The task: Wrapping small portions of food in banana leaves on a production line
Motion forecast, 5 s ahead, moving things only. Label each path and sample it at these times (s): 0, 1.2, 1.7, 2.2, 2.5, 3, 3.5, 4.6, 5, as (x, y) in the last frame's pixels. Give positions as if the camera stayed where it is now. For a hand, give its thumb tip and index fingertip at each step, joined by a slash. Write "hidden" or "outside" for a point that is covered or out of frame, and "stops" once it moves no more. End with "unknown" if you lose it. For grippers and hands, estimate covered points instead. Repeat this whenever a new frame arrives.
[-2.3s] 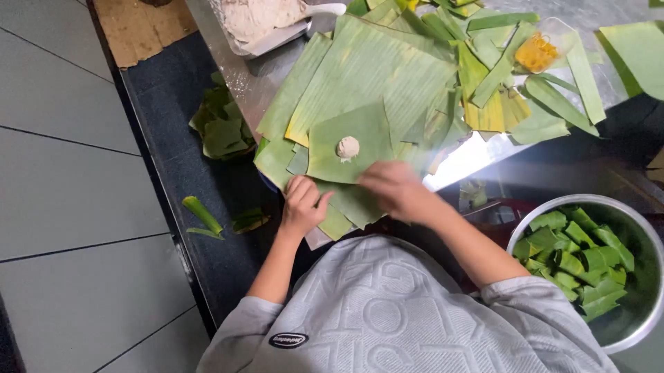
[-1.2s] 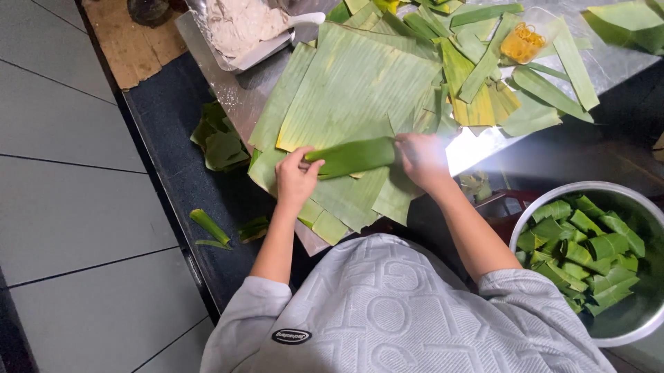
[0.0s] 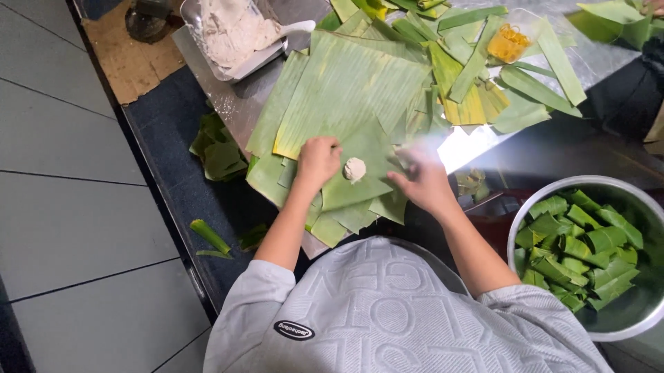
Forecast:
small banana leaf piece: (359, 170) (349, 147) (353, 144) (347, 143) (347, 146) (345, 148) (349, 143) (360, 135) (360, 134)
ball of pale filling: (355, 169) (353, 156) hidden hidden hidden hidden hidden hidden hidden
left hand: (340, 151)/(340, 147) (336, 177)/(331, 163) (342, 149)/(339, 149) (314, 130)/(317, 126) (321, 132)/(322, 131) (346, 140)/(338, 136) (339, 137)/(339, 133) (341, 143)/(343, 130) (347, 139)/(343, 128)
right hand: (388, 175)/(395, 153) (383, 157)/(379, 152) (377, 127)/(375, 123) (369, 125)/(372, 123) (371, 125)/(373, 125) (370, 116)/(371, 115) (369, 112)/(370, 112) (341, 168)/(346, 145) (347, 168)/(351, 145)

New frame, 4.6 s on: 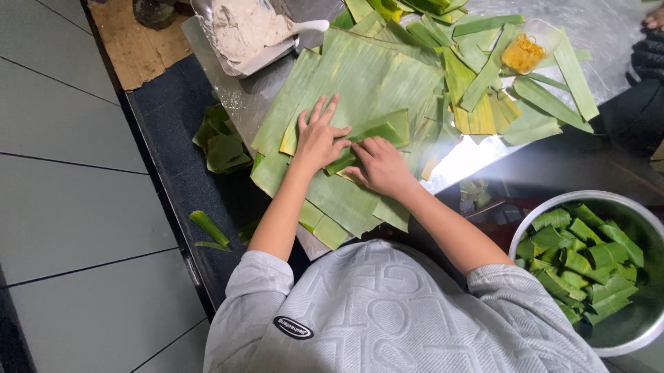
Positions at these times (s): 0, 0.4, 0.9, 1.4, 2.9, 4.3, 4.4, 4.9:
small banana leaf piece: (368, 138) (368, 136) (371, 138) (370, 142) (362, 159) (364, 156) stops
left hand: (348, 144)/(350, 131) (354, 141)/(351, 129) (357, 152)/(350, 130) (357, 162)/(349, 131) (362, 184)/(363, 168) (382, 204)/(359, 158) (381, 204)/(360, 158) (380, 196)/(359, 151)
right hand: (347, 170)/(353, 147) (353, 170)/(358, 148) (357, 176)/(361, 154) (362, 179)/(364, 160) (371, 162)/(374, 159) (367, 188)/(363, 162) (367, 187)/(362, 160) (363, 183)/(364, 152)

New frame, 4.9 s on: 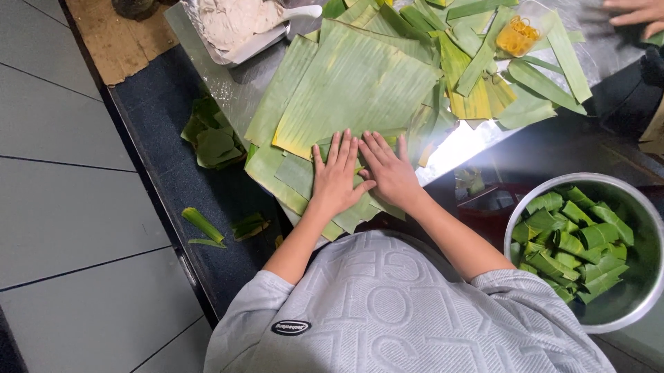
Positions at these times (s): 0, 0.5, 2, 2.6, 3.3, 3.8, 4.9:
left hand: (378, 185)/(355, 140) (378, 184)/(355, 140) (377, 191)/(357, 147) (368, 184)/(341, 150) (365, 189)/(339, 154) (364, 187)/(339, 154) (368, 186)/(347, 150)
right hand: (360, 172)/(360, 141) (355, 175)/(360, 140) (353, 190)/(362, 147) (353, 188)/(355, 144) (349, 181)/(359, 148) stops

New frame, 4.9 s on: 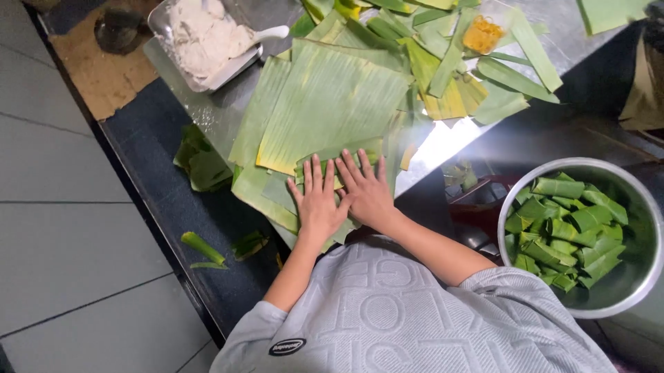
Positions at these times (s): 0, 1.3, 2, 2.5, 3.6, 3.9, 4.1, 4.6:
small banana leaf piece: (337, 163) (344, 177) (341, 175) (334, 170) (336, 166) (333, 165) (331, 162) (342, 157)
left hand: (353, 195)/(330, 163) (338, 171)/(337, 172) (335, 170)/(337, 169) (332, 173)/(331, 165) (339, 175)/(331, 165) (332, 170)/(329, 161) (325, 163)/(326, 157) (327, 176)/(327, 166)
right hand: (340, 192)/(337, 161) (359, 172)/(349, 167) (345, 180)/(343, 175) (338, 168)/(346, 167) (342, 173)/(338, 160) (337, 166)/(335, 158) (344, 160)/(339, 154) (352, 167)/(357, 162)

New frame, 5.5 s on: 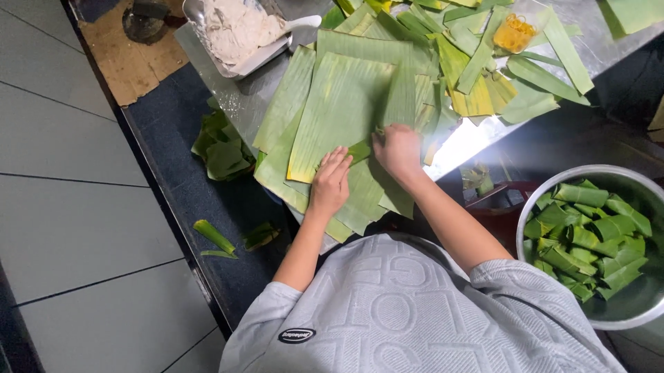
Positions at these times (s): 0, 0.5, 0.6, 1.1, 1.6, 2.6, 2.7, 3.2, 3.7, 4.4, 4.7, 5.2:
large yellow-edged banana leaf: (353, 112) (342, 112) (342, 114) (342, 113) (350, 109) (352, 109) (352, 109) (357, 111) (358, 112) (353, 114) (351, 115) (343, 122)
left hand: (350, 167)/(353, 156) (340, 167)/(352, 158) (341, 167)/(354, 158) (319, 169)/(327, 170) (327, 148)/(325, 164) (348, 156)/(343, 142) (345, 158)/(346, 144) (346, 162)/(349, 148) (343, 162)/(347, 148) (333, 121)/(335, 122) (329, 126)/(330, 128) (325, 136)/(323, 139)
right hand: (374, 137)/(386, 142) (357, 166)/(356, 132) (356, 168)/(354, 134) (357, 168)/(352, 132) (357, 166)/(355, 131) (363, 158)/(355, 136) (364, 158)/(355, 139) (365, 159)/(356, 150) (370, 161)/(363, 146) (369, 119)/(369, 117) (372, 129)/(368, 119) (364, 141)/(360, 127)

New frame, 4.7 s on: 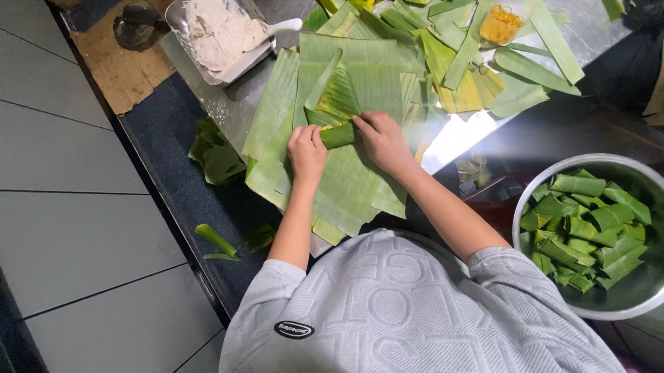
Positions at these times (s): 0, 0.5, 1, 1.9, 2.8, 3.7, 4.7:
large yellow-edged banana leaf: (335, 117) (329, 123) (328, 123) (317, 113) (333, 141) (330, 132) (358, 152)
left hand: (316, 128)/(318, 129) (313, 137)/(312, 140) (329, 153)/(322, 142) (319, 143)/(318, 124) (321, 149)/(322, 138) (323, 139)/(326, 125) (356, 185)/(335, 128)
right hand: (359, 129)/(354, 119) (351, 141)/(347, 127) (355, 140)/(353, 127) (341, 136)/(323, 115) (348, 142)/(343, 133) (340, 144)/(336, 125) (366, 161)/(379, 156)

